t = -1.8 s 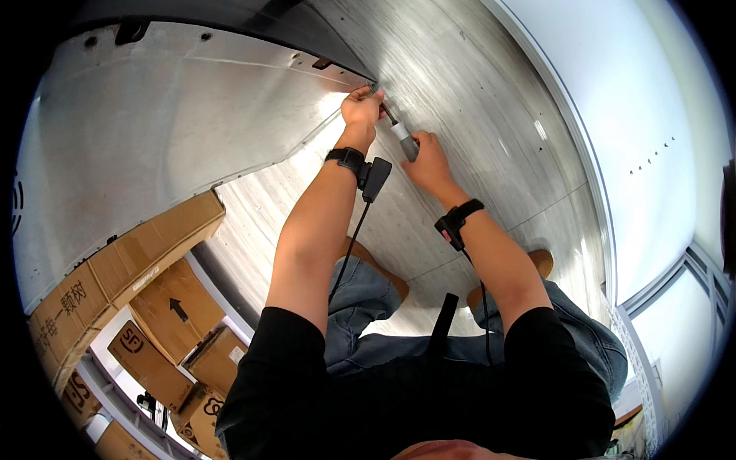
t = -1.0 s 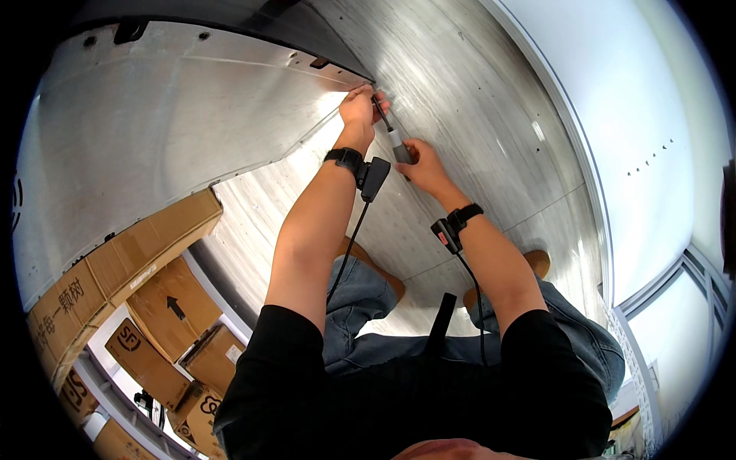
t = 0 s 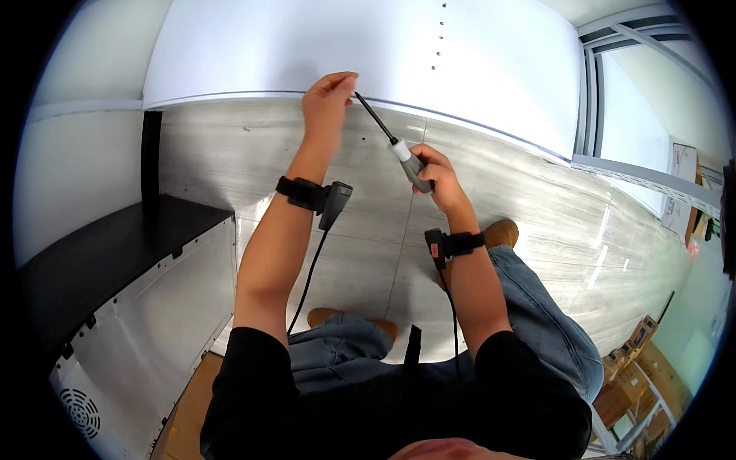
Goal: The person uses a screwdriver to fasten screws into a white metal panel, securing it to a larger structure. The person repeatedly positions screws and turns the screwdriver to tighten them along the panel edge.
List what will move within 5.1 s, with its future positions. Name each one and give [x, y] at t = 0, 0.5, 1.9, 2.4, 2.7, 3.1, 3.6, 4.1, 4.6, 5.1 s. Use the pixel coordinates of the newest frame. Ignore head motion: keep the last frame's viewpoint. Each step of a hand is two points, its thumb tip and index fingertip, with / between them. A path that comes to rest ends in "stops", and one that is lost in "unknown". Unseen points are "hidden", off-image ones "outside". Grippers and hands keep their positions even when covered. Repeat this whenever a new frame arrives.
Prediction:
gray-handled screwdriver: [399, 148] [450, 146] [264, 317] [194, 448] [196, 445] outside outside outside outside [179, 458]
small metal screw: [355, 77] [432, 82] hidden hidden hidden hidden hidden hidden hidden hidden
left hand: [351, 79]/[356, 75] [426, 86]/[425, 84] [183, 328]/[182, 302] [126, 438]/[116, 418] [127, 431]/[117, 412] [126, 444]/[113, 422] [116, 442]/[104, 419] [115, 444]/[104, 421] [122, 457]/[107, 431] [124, 445]/[105, 420]
right hand: [423, 173]/[406, 158] [456, 174]/[445, 156] [306, 317]/[279, 310] outside/[198, 442] outside/[199, 440] outside outside outside outside outside/[184, 447]

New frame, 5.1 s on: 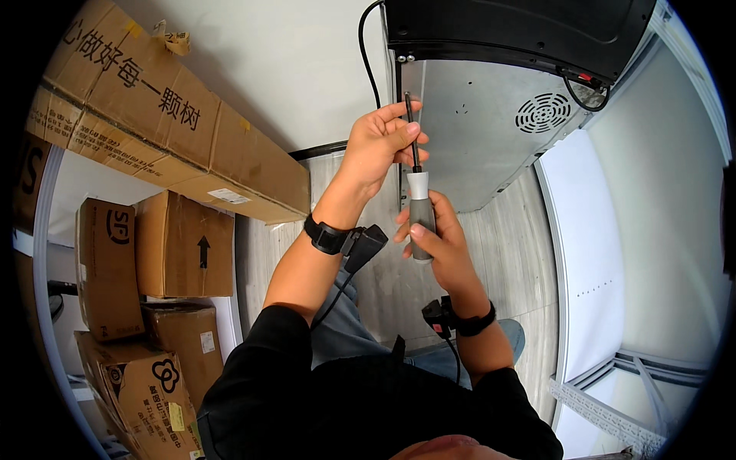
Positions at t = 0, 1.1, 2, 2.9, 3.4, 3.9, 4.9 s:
gray-handled screwdriver: [417, 183] [407, 184] [409, 183] [424, 213] [531, 270] [571, 275] [581, 258]
small metal screw: [407, 94] [405, 95] [407, 95] [413, 131] [541, 215] [592, 225] [598, 236]
left hand: [417, 123]/[420, 107] [414, 122]/[416, 112] [414, 124]/[409, 113] [418, 127]/[425, 132] [553, 214]/[551, 219] [593, 225]/[591, 226] [596, 235]/[596, 235]
right hand: [410, 226]/[415, 189] [405, 223]/[409, 193] [399, 226]/[406, 197] [432, 250]/[430, 219] [530, 288]/[521, 281] [568, 288]/[560, 287] [578, 265]/[573, 265]

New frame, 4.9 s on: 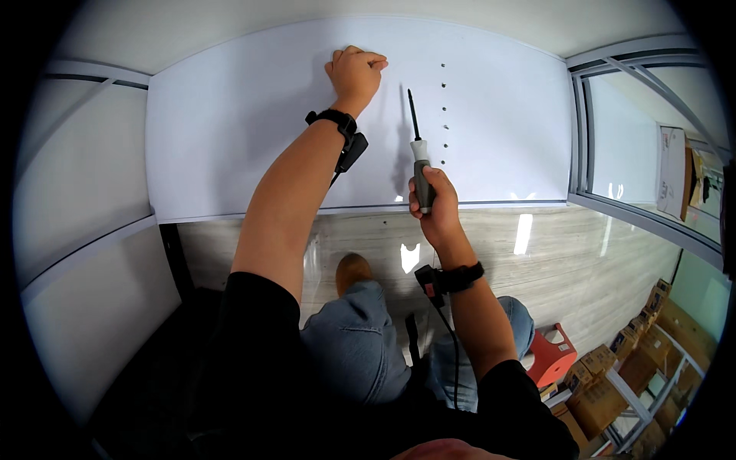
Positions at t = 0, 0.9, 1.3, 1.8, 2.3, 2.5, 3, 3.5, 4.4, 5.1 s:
gray-handled screwdriver: [419, 149] [352, 370] outside outside outside outside outside outside stops
small metal screw: hidden hidden hidden outside outside outside outside outside stops
left hand: [382, 63]/[382, 62] [263, 349]/[285, 329] outside outside outside outside outside outside outside outside
right hand: [429, 168]/[424, 176] [384, 380]/[375, 369] outside outside outside outside outside outside stops

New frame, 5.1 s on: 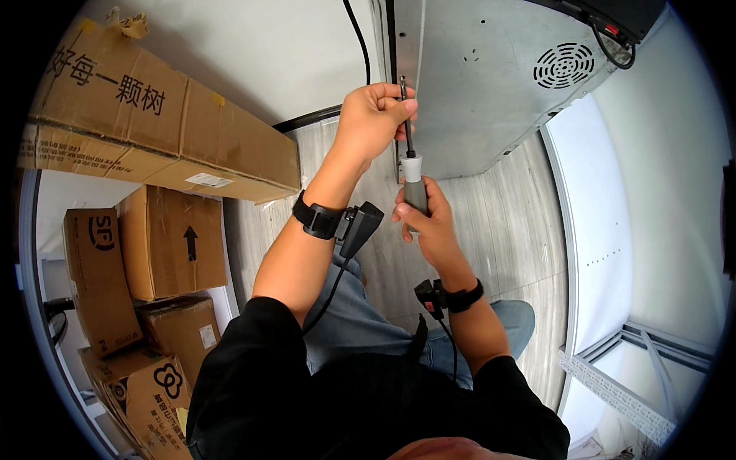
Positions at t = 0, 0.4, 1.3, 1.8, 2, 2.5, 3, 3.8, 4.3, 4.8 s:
gray-handled screwdriver: [412, 167] [405, 168] [410, 179] [489, 228] [559, 270] [607, 270] [593, 248] [592, 260] [609, 242] [563, 221]
small metal screw: [403, 78] [401, 79] [393, 96] [484, 154] [580, 211] [628, 240] [608, 212] [603, 222] hidden hidden
left hand: [411, 101]/[411, 96] [411, 98]/[410, 98] [391, 91]/[404, 99] [488, 148]/[492, 151] [587, 207]/[585, 211] [631, 239]/[627, 240] [609, 212]/[606, 213] [601, 221]/[603, 220] [621, 203]/[616, 208] [559, 165]/[561, 165]
right hand: [400, 206]/[402, 182] [404, 206]/[402, 183] [418, 212]/[411, 189] [498, 252]/[484, 244] [559, 290]/[547, 283] [604, 285]/[596, 275] [592, 258]/[585, 251] [590, 269]/[583, 262] [608, 254]/[599, 248] [565, 247]/[555, 232]

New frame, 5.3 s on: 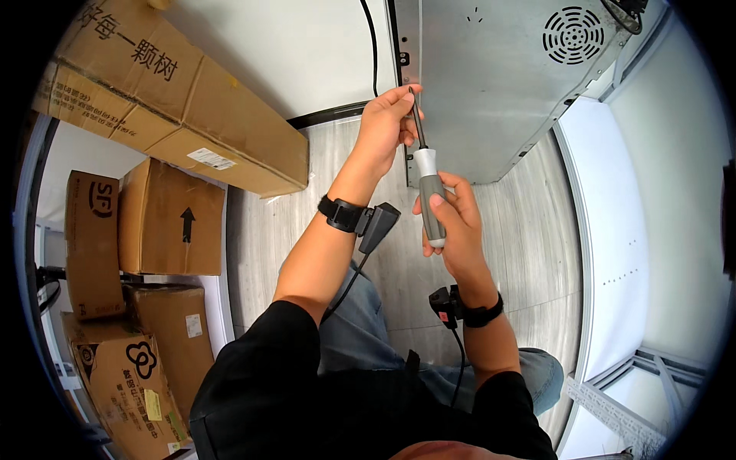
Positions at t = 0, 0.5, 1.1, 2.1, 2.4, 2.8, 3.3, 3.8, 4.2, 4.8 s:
gray-handled screwdriver: [425, 162] [422, 153] [427, 156] [414, 163] stops
left hand: [410, 94]/[424, 92] [406, 90]/[421, 89] [407, 93]/[422, 93] [421, 110]/[417, 101] [414, 109]/[415, 98] [417, 108]/[413, 99] stops
right hand: [434, 196]/[433, 176] [436, 185]/[432, 159] [447, 185]/[437, 162] [400, 198]/[420, 169] [408, 201]/[398, 176] [398, 214]/[404, 188] [404, 217]/[395, 183] [405, 218]/[399, 189] [398, 211]/[406, 186] [399, 207]/[404, 175]

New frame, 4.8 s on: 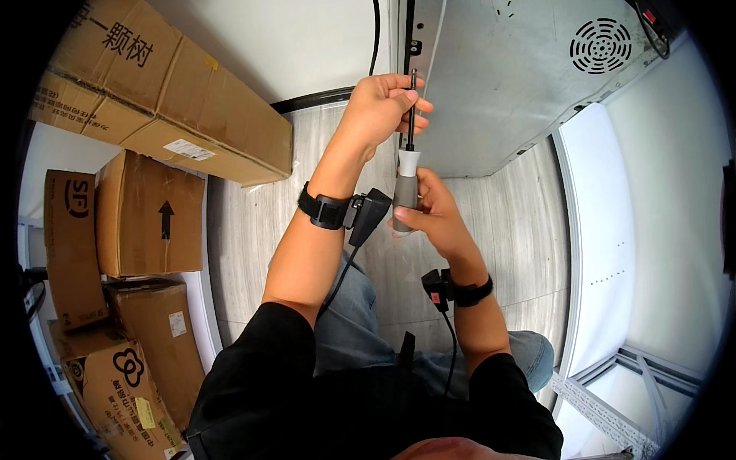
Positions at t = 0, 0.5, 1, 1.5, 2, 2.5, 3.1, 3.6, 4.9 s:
gray-handled screwdriver: [408, 161] [407, 161] [410, 160] [462, 186] [598, 249] [591, 301] [593, 306] [595, 299] [530, 255]
small metal screw: [414, 71] [414, 71] [417, 73] [459, 104] [557, 179] [589, 256] [593, 238] [598, 250] hidden
left hand: [421, 91]/[422, 87] [415, 92]/[419, 88] [419, 73]/[421, 92] [458, 99]/[463, 101] [576, 175]/[573, 182] [597, 255]/[593, 257] [602, 239]/[600, 240] [599, 250]/[602, 249] [472, 180]/[490, 182]
right hand: [397, 208]/[402, 170] [407, 213]/[391, 182] [390, 209]/[401, 181] [455, 232]/[451, 198] [608, 276]/[600, 272] [593, 313]/[586, 314] [596, 317]/[588, 316] [594, 309]/[589, 307] [544, 276]/[541, 278]

